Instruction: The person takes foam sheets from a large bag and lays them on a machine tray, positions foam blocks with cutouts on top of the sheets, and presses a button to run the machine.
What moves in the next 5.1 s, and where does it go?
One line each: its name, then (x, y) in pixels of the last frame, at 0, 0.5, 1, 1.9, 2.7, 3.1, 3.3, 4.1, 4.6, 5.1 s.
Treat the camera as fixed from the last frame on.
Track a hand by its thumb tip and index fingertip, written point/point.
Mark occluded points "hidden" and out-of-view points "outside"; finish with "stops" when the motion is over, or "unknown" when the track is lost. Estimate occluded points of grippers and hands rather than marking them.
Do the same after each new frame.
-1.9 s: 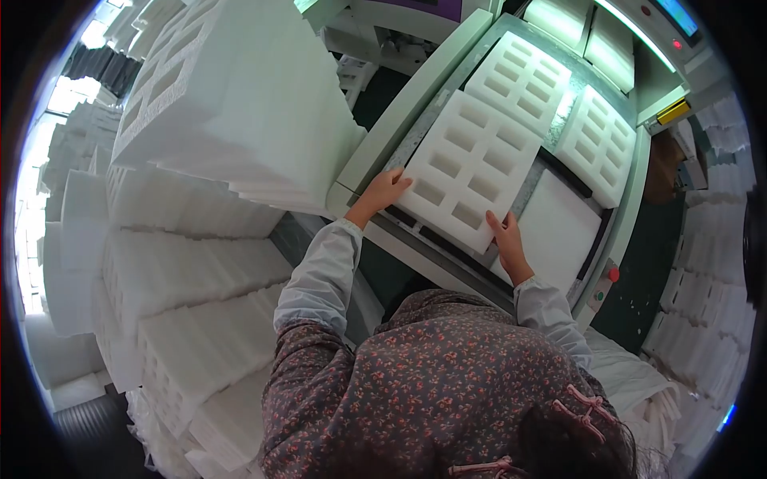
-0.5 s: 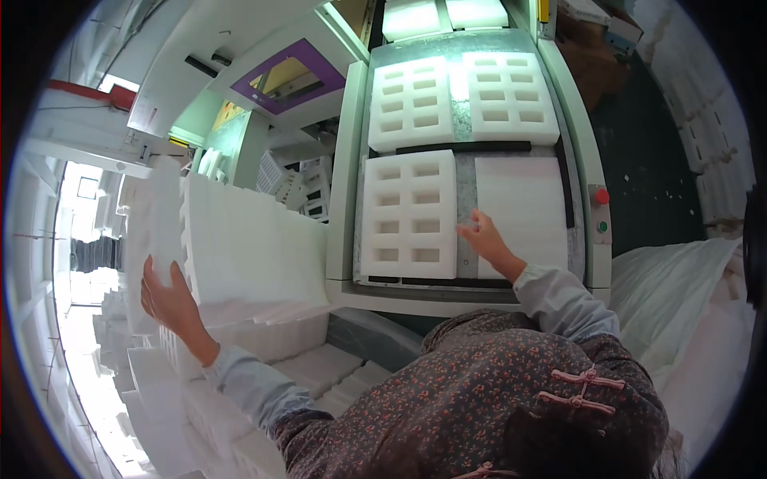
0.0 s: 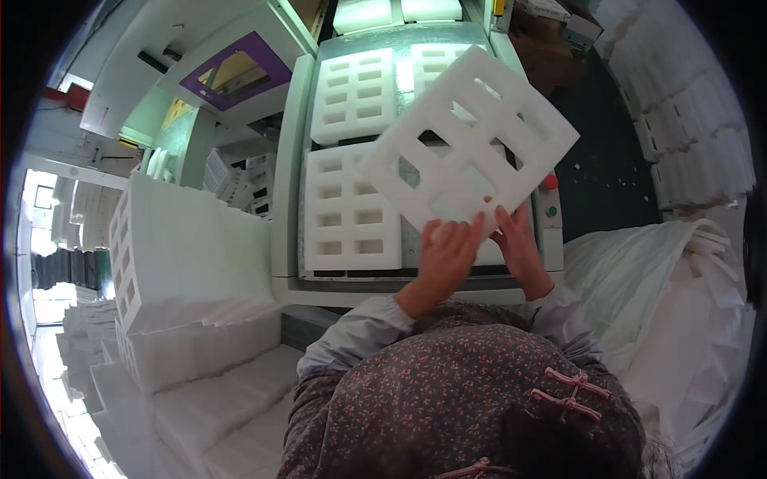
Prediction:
white foam block with cutouts: (470, 146) (478, 187) (470, 200) stops
left hand: (474, 245)/(480, 216) (433, 209)/(424, 198) (430, 225)/(421, 212) (427, 194)/(423, 202) (431, 194)/(422, 197) (345, 206)/(328, 185) (331, 227)/(316, 208) (341, 317)/(329, 278) (400, 379)/(413, 371) outside
right hand: (508, 207)/(503, 188) (525, 204)/(521, 194) (510, 216)/(513, 207) (508, 243)/(520, 226) (507, 245)/(518, 228) (509, 222)/(517, 197) (424, 240)/(409, 215) (550, 221)/(550, 204) (554, 227)/(554, 210) (558, 302)/(561, 290)

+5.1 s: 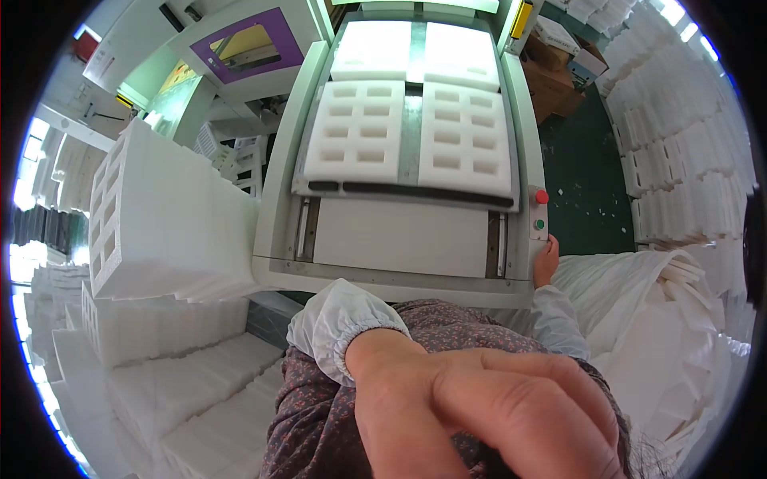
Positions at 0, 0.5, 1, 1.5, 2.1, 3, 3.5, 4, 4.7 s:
flat white foam sheet: hidden hidden hidden hidden hidden hidden outside (578, 465) outside
left hand: (518, 384)/(569, 369) outside outside outside/(316, 478) unknown
right hand: (545, 240)/(545, 231) (525, 388)/(527, 378) (529, 393)/(531, 383) (484, 431)/(488, 422) outside outside outside outside outside

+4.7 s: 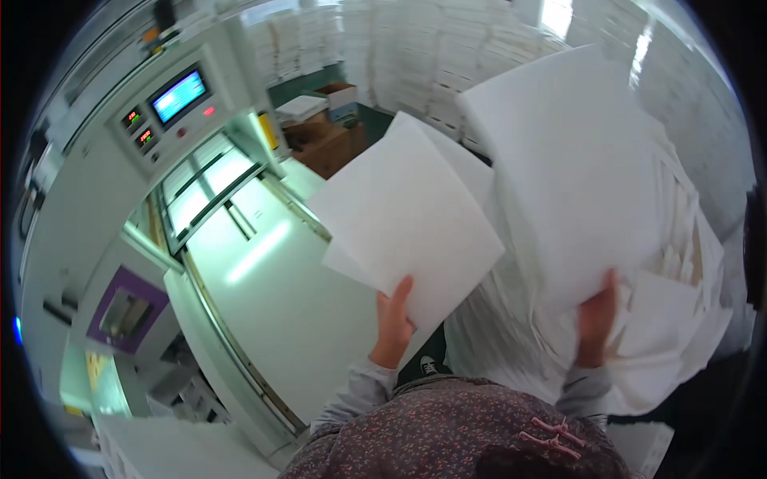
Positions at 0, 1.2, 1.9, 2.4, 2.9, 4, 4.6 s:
flat white foam sheet: (563, 174) (350, 300) (293, 341) (284, 457) (283, 466) (265, 432) (255, 421)
flat white foam sheet: (407, 222) (260, 334) hidden hidden hidden hidden hidden
left hand: (413, 292)/(405, 274) (301, 378)/(297, 362) (284, 409)/(274, 389) outside (334, 477)/(311, 478) (308, 467)/(298, 460) (291, 443)/(274, 445)
right hand: (610, 279)/(602, 262) (414, 333)/(405, 320) (393, 348)/(374, 308) (343, 416)/(297, 398) (332, 436)/(287, 419) (317, 392)/(290, 363) (317, 413)/(277, 378)

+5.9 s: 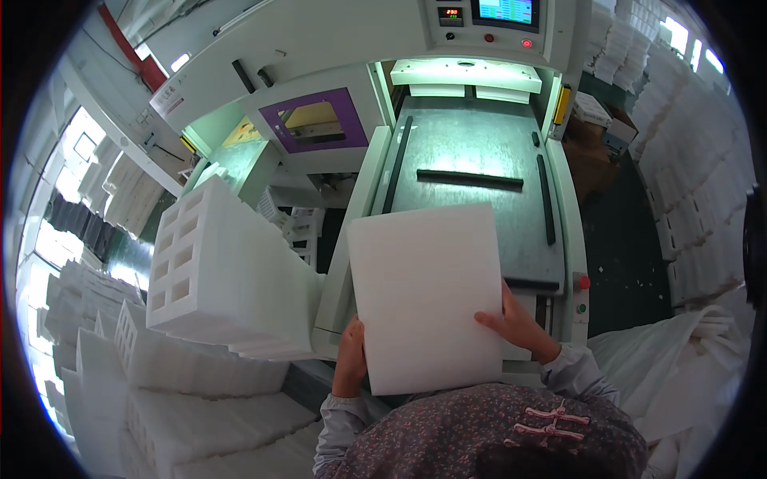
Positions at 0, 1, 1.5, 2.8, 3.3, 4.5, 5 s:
flat white foam sheet: (427, 299) (429, 189) stops
flat white foam sheet: hidden (350, 273) (374, 256) (514, 194) stops
flat white foam sheet: hidden hidden hidden (402, 254) (408, 256) (431, 287) (296, 303)
left hand: (369, 325)/(376, 316) (326, 312)/(323, 304) (342, 291)/(342, 286) (370, 278)/(363, 275) (375, 278)/(368, 275) (400, 312)/(382, 297) (302, 364)/(289, 356)
right hand: (482, 314)/(486, 280) (452, 184)/(463, 177) (414, 229)/(411, 214) (539, 192)/(542, 179) (515, 205)/(515, 194) (467, 302)/(471, 278) (476, 277)/(474, 273)

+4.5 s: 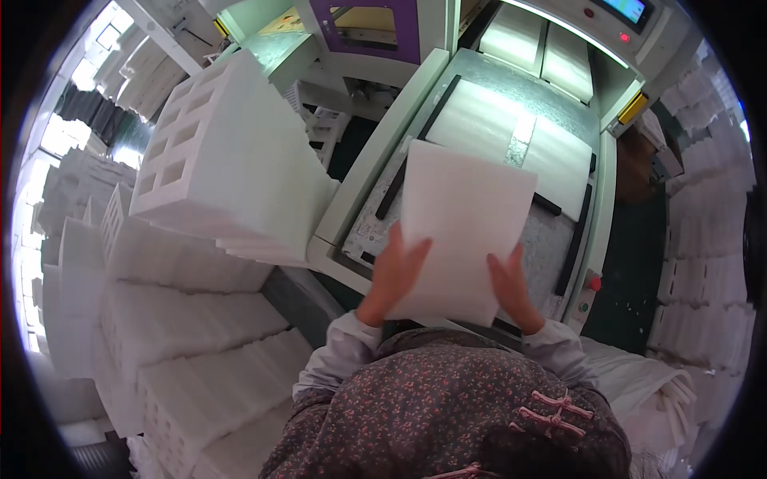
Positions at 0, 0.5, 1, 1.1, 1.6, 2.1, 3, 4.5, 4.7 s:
flat white foam sheet: hidden (463, 224) (432, 221) (441, 221) stops
flat white foam sheet: (461, 230) (309, 208) (292, 221) (320, 217) (478, 257) (532, 281) (528, 269) (513, 263) (513, 263)
white foam block with cutouts: (180, 138) (180, 138) (180, 138) (180, 138) (180, 138) (180, 138) (180, 138) (497, 97) (488, 105)
left hand: (422, 246)/(404, 224) (298, 281)/(285, 268) (282, 298)/(267, 283) (299, 288)/(288, 272) (439, 266)/(428, 238) (501, 275)/(497, 264) (501, 269)/(502, 240) (476, 118)/(468, 101) (443, 112)/(435, 114)
right hand: (493, 259)/(503, 235) (502, 234)/(500, 228) (460, 232)/(467, 229) (465, 231)/(475, 228) (528, 272)/(521, 259) (566, 291)/(548, 284) (534, 329)/(532, 318) (528, 126)/(533, 124) (518, 128)/(521, 127)

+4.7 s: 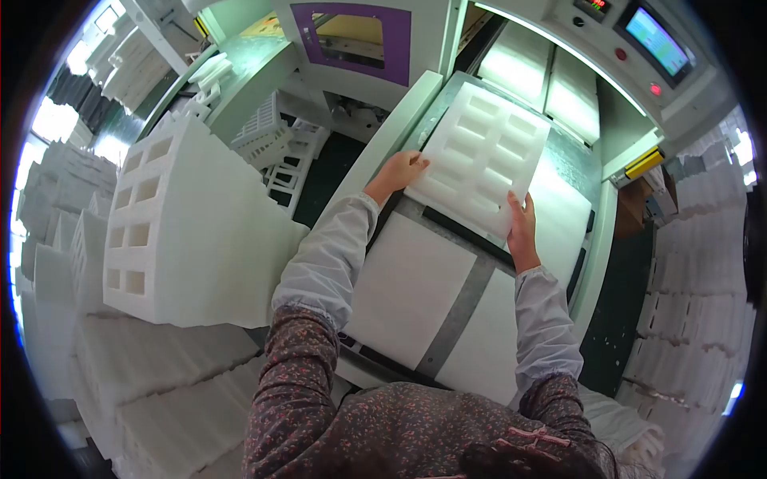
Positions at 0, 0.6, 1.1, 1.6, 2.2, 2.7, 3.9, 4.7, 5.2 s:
white foam block with cutouts: (482, 159) (466, 167) (457, 167) (445, 161) (452, 161) (474, 166) (482, 181) stops
white foam block with cutouts: (141, 216) (141, 216) (141, 216) (141, 216) (141, 216) (141, 216) (141, 216) (98, 178) (627, 237)
left hand: (426, 165)/(417, 166) (422, 168)/(416, 172) (423, 171)/(423, 154) (426, 175)/(427, 155) (428, 175)/(427, 155) (448, 177)/(444, 152) (290, 175)/(255, 137) (207, 280)/(151, 266) (617, 352)/(637, 331)
right hand: (514, 196)/(518, 189) (498, 198)/(499, 196) (499, 198)/(500, 198) (496, 199)/(496, 199) (497, 198)/(495, 200) (498, 197)/(505, 197) (518, 204)/(524, 192) (496, 351)/(509, 313) (607, 327)/(619, 309)

